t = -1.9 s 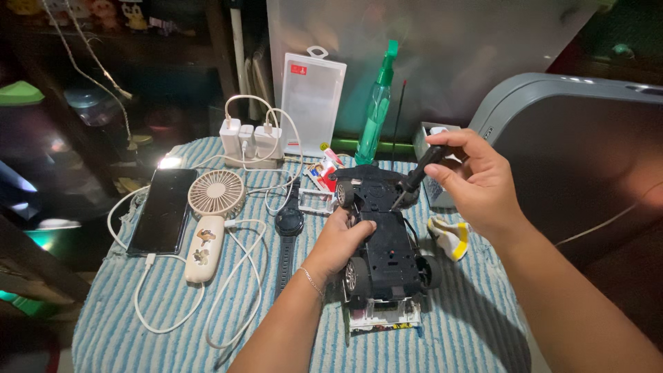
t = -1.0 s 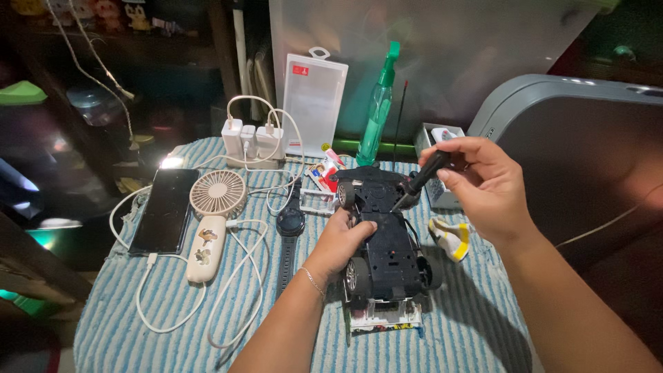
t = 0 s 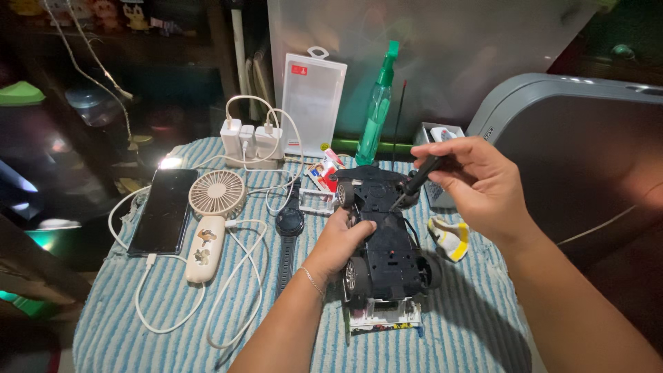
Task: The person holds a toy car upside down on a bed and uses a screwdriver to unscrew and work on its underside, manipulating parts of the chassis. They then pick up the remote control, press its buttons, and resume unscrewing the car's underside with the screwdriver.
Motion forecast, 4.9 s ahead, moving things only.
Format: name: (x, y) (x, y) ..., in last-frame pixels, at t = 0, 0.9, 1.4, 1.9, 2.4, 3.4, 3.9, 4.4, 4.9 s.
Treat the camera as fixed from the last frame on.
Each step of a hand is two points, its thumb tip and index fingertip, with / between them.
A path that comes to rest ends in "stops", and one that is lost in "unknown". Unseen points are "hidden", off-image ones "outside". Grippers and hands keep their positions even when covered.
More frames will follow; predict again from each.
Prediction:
right hand: (437, 177)/(433, 153) (434, 176)/(428, 154) (436, 175)/(430, 154) (433, 177)/(428, 155) (425, 164)/(422, 143) (428, 176)/(427, 154) (403, 216)/(402, 209) (397, 216)/(402, 213) (411, 211)/(403, 205)

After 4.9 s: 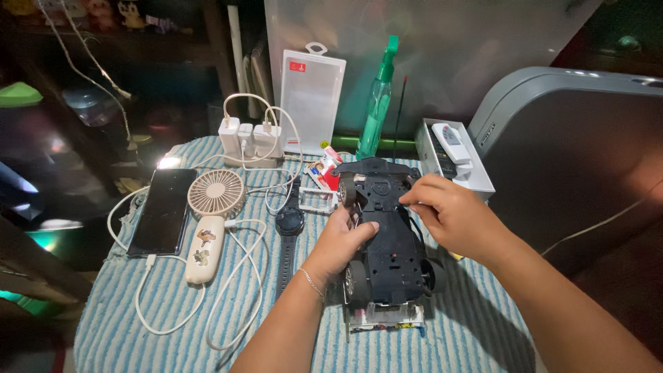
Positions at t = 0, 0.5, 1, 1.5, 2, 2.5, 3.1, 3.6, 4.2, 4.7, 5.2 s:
black-handled screwdriver: hidden hidden hidden hidden hidden (448, 169) (425, 183) (425, 183) (425, 183) (419, 188) (419, 182)
right hand: (413, 208)/(405, 203) (420, 226)/(400, 212) (409, 219)/(401, 212) (400, 208)/(402, 201) (398, 208)/(402, 201) (452, 154)/(455, 126) (440, 171)/(456, 149) (439, 170)/(455, 148) (435, 173)/(449, 154) (430, 185)/(446, 163) (428, 183)/(441, 154)

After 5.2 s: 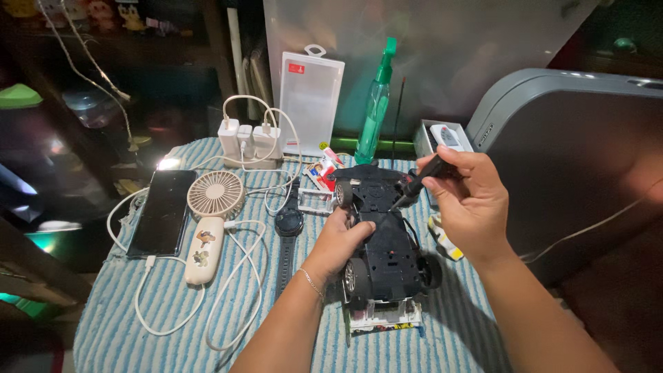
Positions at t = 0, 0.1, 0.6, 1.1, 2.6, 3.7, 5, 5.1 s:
black and white toy car: (385, 247) (386, 246) (385, 245) (386, 247) (385, 248) (374, 250) (368, 250) (366, 250)
black-handled screwdriver: (416, 183) (418, 182) (424, 188) (417, 188) (417, 193) (454, 196) (403, 207) (397, 209)
left hand: (372, 226)/(371, 205) (373, 225)/(372, 207) (372, 224)/(372, 207) (372, 225)/(371, 205) (372, 226)/(370, 206) (361, 227)/(366, 225) (356, 231)/(360, 215) (356, 231)/(360, 216)
right hand: (426, 184)/(439, 155) (430, 182)/(439, 154) (438, 182)/(458, 160) (420, 191)/(435, 167) (405, 195)/(431, 173) (446, 196)/(446, 188) (390, 215)/(394, 213) (386, 219)/(390, 215)

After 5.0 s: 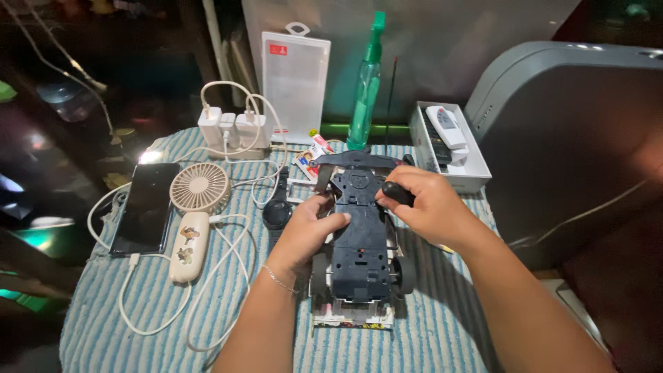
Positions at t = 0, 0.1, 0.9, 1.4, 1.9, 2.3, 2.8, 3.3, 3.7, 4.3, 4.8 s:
black-handled screwdriver: (395, 193) (388, 195) (381, 202) (382, 218) (386, 225) (399, 206) (393, 225) (397, 219) (394, 223) stops
left hand: (346, 218)/(351, 202) (346, 219)/(351, 202) (347, 219)/(350, 205) (349, 220)/(351, 211) (349, 221)/(353, 212) (350, 223)/(355, 216) stops
right hand: (381, 202)/(386, 199) (377, 206)/(381, 201) (374, 211)/(374, 201) (390, 233)/(368, 210) (390, 239)/(371, 216) (394, 215)/(378, 204) (392, 234)/(370, 215) (399, 228)/(376, 211) (397, 232)/(374, 215) stops

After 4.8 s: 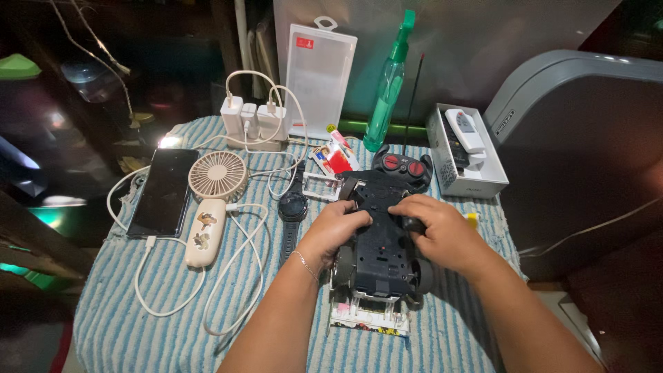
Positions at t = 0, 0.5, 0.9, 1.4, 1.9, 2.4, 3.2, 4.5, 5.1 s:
black-handled screwdriver: (410, 223) (452, 158) (419, 169) (417, 171) (415, 172) (420, 180) (415, 179) (428, 179) (422, 180)
right hand: (414, 234)/(393, 212) (456, 144)/(453, 138) (418, 154)/(413, 152) (415, 156)/(410, 153) (411, 158)/(407, 154) (412, 179)/(411, 175) (399, 186)/(411, 183) (434, 170)/(432, 164) (420, 182)/(419, 172)

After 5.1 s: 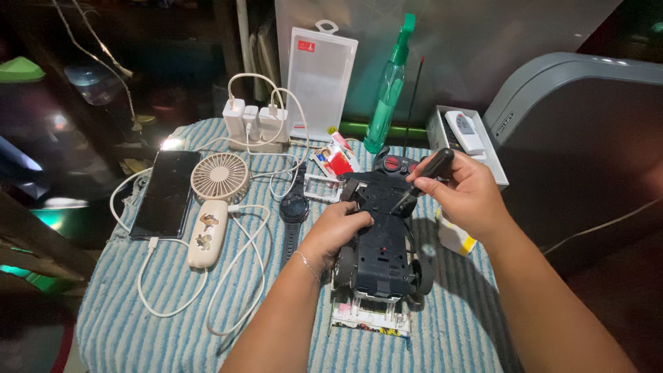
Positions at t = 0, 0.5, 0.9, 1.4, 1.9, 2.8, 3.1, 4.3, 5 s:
black-handled screwdriver: (423, 181) (411, 180) (411, 176) (404, 173) (410, 176) (411, 175) (413, 177) (406, 173) (405, 172)
right hand: (420, 183)/(419, 173) (398, 193)/(407, 185) (393, 179)/(406, 172) (391, 182)/(398, 171) (396, 181)/(399, 176) (405, 173)/(399, 180) (396, 181)/(398, 176) (394, 181)/(398, 173) (398, 176)/(404, 161)

